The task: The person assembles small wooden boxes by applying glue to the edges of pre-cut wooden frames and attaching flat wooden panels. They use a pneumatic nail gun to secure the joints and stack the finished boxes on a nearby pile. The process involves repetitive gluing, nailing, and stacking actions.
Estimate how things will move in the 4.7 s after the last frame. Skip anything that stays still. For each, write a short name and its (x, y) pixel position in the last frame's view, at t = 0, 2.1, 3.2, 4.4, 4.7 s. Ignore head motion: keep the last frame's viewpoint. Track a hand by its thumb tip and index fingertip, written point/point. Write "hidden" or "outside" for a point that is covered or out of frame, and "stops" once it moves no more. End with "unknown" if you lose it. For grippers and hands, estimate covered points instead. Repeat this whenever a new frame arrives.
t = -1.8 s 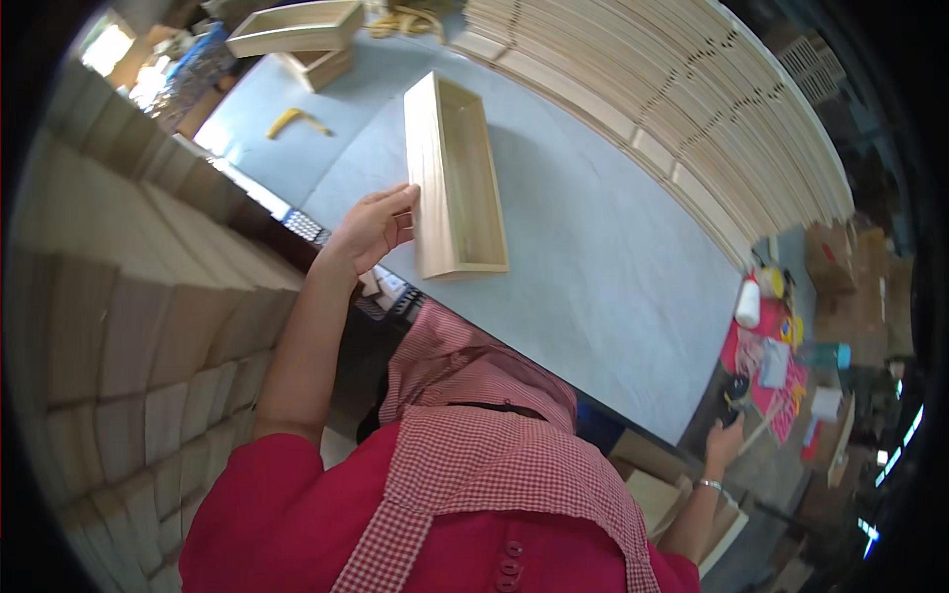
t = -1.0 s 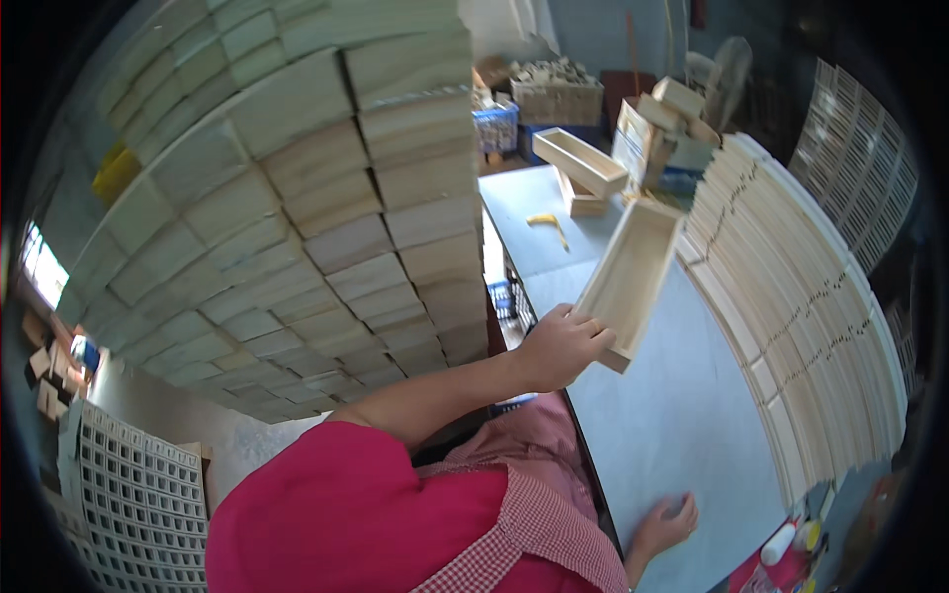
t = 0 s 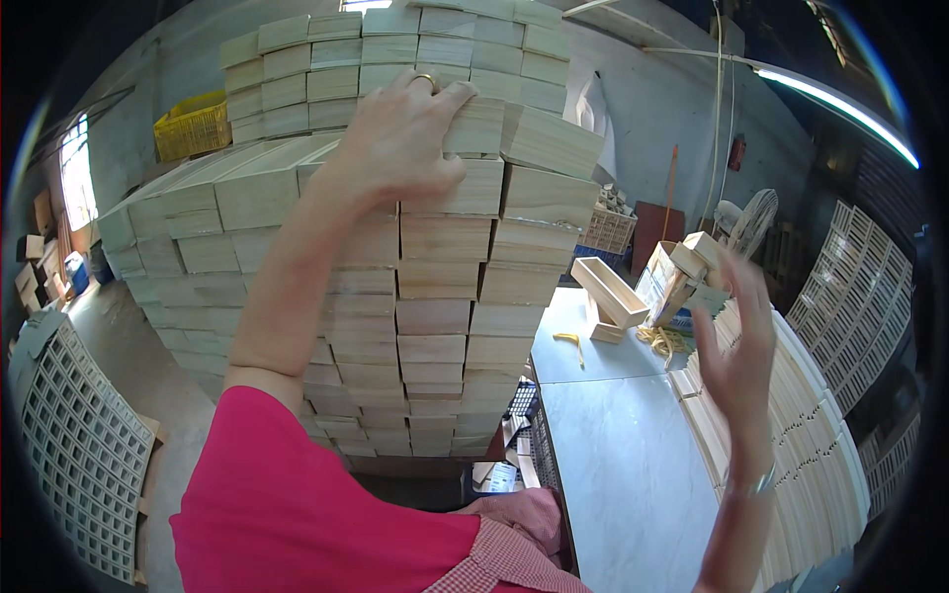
pale grooved wooden plank: (727, 484) (727, 484) (731, 484) (669, 514) (605, 528)
left hand: (437, 150)/(461, 88) (409, 220)/(398, 189) (709, 400)/(699, 416) (624, 415)/(625, 421) (573, 432)/(575, 436)
right hand: (703, 308)/(723, 252) (604, 312)/(616, 282) outside outside outside

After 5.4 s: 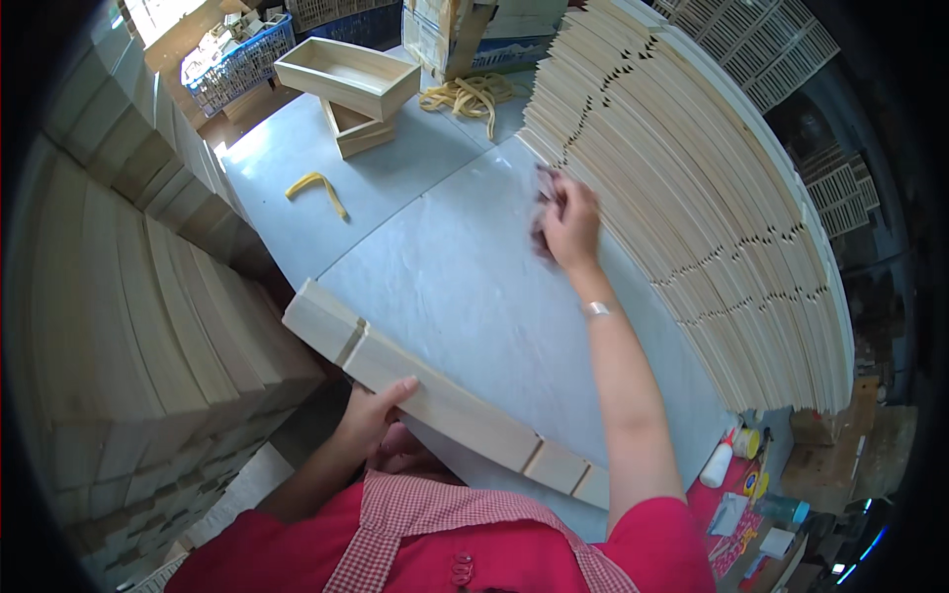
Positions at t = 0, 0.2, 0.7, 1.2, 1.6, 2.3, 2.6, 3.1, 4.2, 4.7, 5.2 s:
pink cloth rag: (547, 215) (500, 167) (489, 155) (608, 380) (727, 489) (711, 501) stops
pale grooved wooden plank: (528, 452) (528, 441) (529, 441) (527, 443) (518, 428) (621, 379) (629, 383) (611, 406) (572, 456) (568, 447) (566, 439)
left hand: (409, 382)/(403, 358) (407, 387)/(401, 366) (410, 390)/(403, 371) (386, 354)/(398, 350) (392, 334)/(402, 329) (493, 317)/(511, 289) (493, 251)/(536, 227) (467, 272)/(501, 247) (412, 301)/(427, 255) (419, 272)/(410, 220) (448, 226)/(435, 192)
right hand: (554, 200)/(557, 191) (484, 174)/(488, 162) (481, 167)/(477, 161) (612, 385)/(608, 368) (713, 473)/(740, 468) (644, 450)/(664, 429) (647, 441)/(665, 420) (633, 458)/(654, 435) (627, 493)/(646, 491) (653, 506)/(668, 505) (676, 481)/(686, 481)

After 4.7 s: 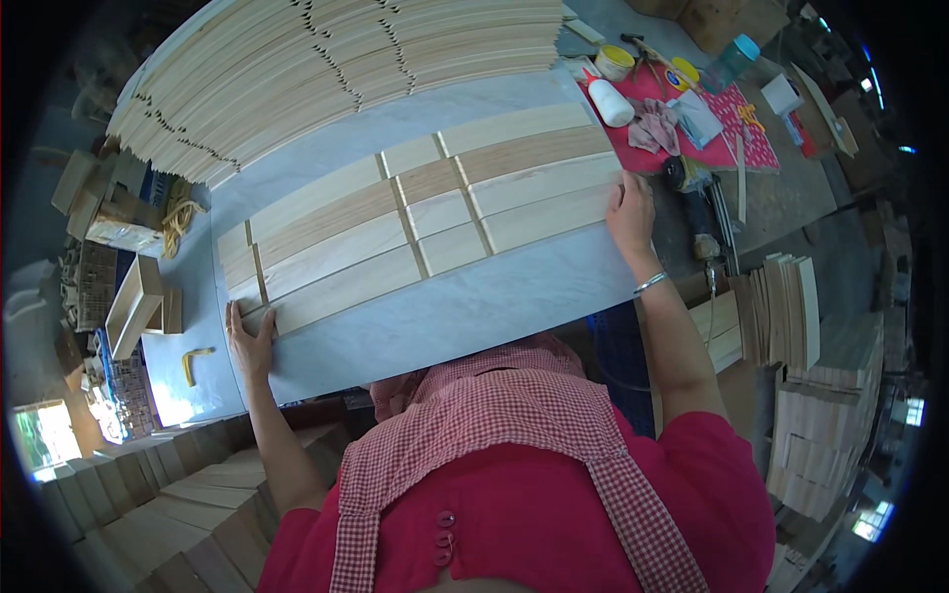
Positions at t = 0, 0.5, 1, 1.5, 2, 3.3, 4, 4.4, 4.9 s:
light grooved wooden plank: hidden hidden hidden outside outside (389, 165) stops
left hand: (269, 313)/(234, 303) (252, 273)/(229, 272) (252, 246)/(230, 247) (234, 233)/(209, 230) (175, 75)/(175, 30) (232, 220)/(237, 196) (247, 218)/(237, 207) (238, 229)/(231, 215) (235, 238)/(222, 233)
right hand: (615, 189)/(623, 173) (600, 153)/(607, 143) (583, 131)/(591, 127) (553, 38)/(565, 10) outside (532, 108)/(513, 84) (526, 113)/(522, 96) (521, 127)/(523, 106) (579, 124)/(592, 116)

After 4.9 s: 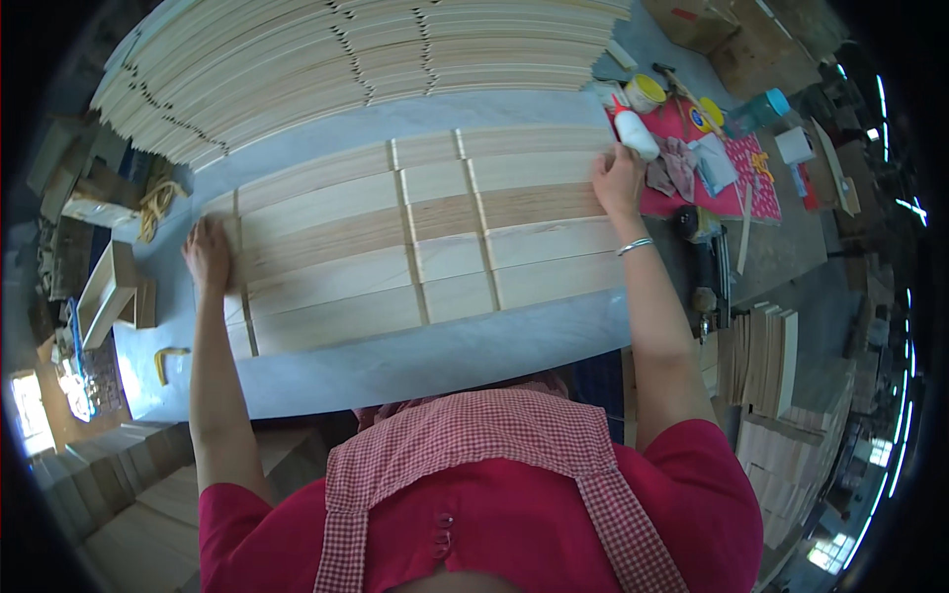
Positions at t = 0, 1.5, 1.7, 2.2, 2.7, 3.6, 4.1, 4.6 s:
pink cloth rag: (672, 168) (672, 168) (672, 168) (672, 168) (672, 168) (672, 168) (621, 155) (649, 159)
white glue bottle with red nozzle: (635, 133) (635, 133) (635, 133) (635, 133) (636, 134) (497, 223) (516, 220) (526, 230)
left hand: (216, 225)/(203, 218) (224, 232)/(205, 222) (222, 234)/(204, 224) (221, 229)/(204, 219) (410, 307)/(391, 236) (512, 222)/(513, 219) (524, 246)/(492, 204) (522, 243)/(512, 204)
right hand: (600, 155)/(614, 148) (603, 159)/(616, 143) (603, 159)/(615, 143) (605, 157)/(616, 142) (628, 146)/(654, 135) (609, 162)/(630, 141) (612, 139)/(616, 131) (653, 133)/(657, 129)

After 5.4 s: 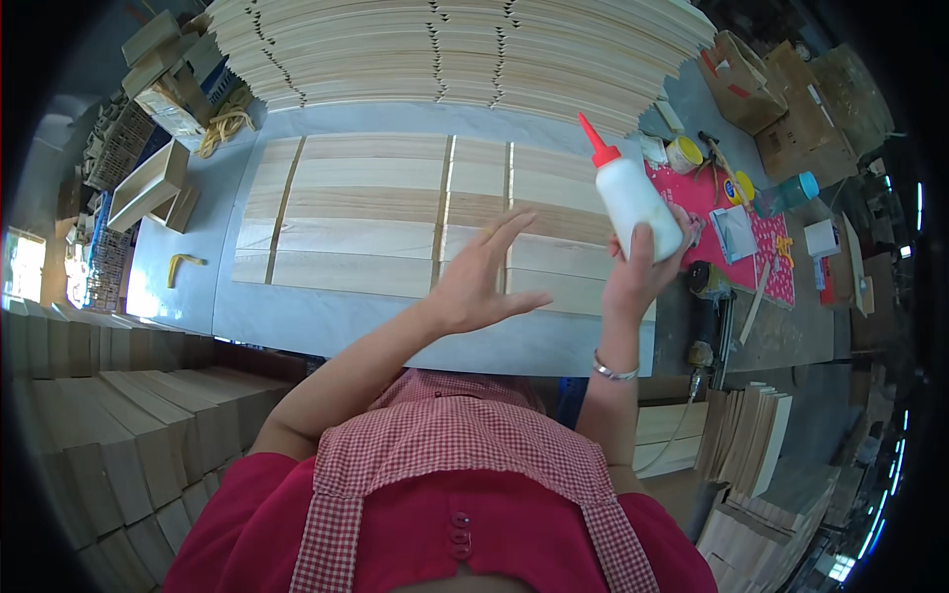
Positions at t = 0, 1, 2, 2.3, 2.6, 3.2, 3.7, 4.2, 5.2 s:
white glue bottle with red nozzle: (635, 205) (561, 179) (580, 314) (547, 195) (506, 153) (503, 242) (505, 305) (376, 155) (334, 199)
left hand: (550, 301)/(531, 216) (470, 308)/(466, 246) (467, 304)/(466, 243) (456, 307)/(449, 238) (402, 310)/(399, 245) unknown
right hand: (634, 216)/(649, 205) (572, 167)/(595, 176) (601, 307)/(605, 305) (562, 187)/(572, 194) (508, 139)/(537, 146) (510, 233)/(536, 228) (514, 296)/(535, 286) (374, 139)/(400, 140) (321, 188)/(358, 173)

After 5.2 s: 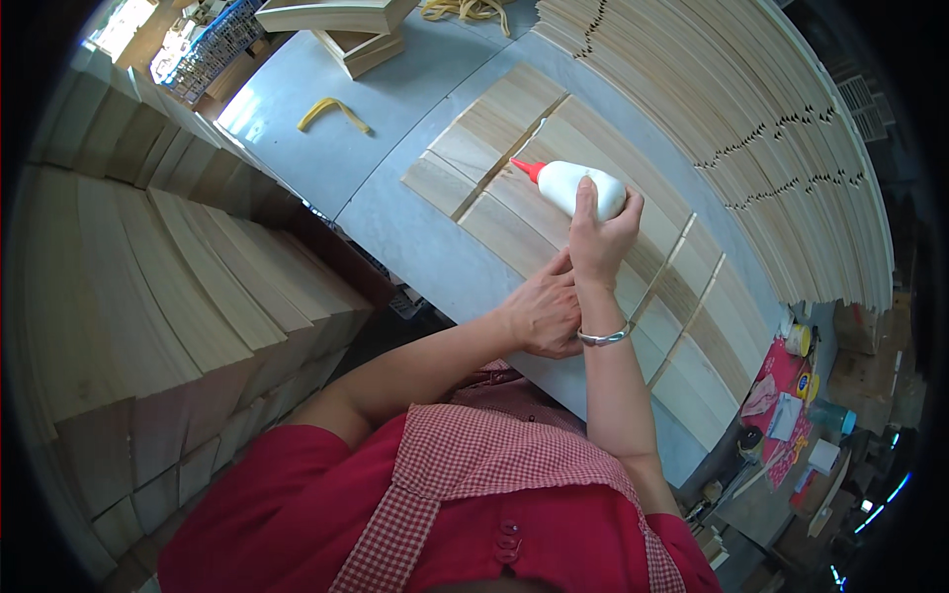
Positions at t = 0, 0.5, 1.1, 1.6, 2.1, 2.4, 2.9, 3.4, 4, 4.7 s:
white glue bottle with red nozzle: (577, 188) (538, 227) (590, 168) (457, 122) (451, 94) (479, 67) (512, 40) (534, 27) (621, 109) (593, 151)
right hand: (585, 176)/(614, 184) (538, 215)/(577, 212) (608, 160)/(626, 146) (446, 115)/(459, 82) (437, 91)/(442, 61) (464, 64)/(470, 38) (498, 34)/(506, 12) (522, 22)/(533, 1) (624, 93)/(655, 98) (601, 136)/(631, 147)

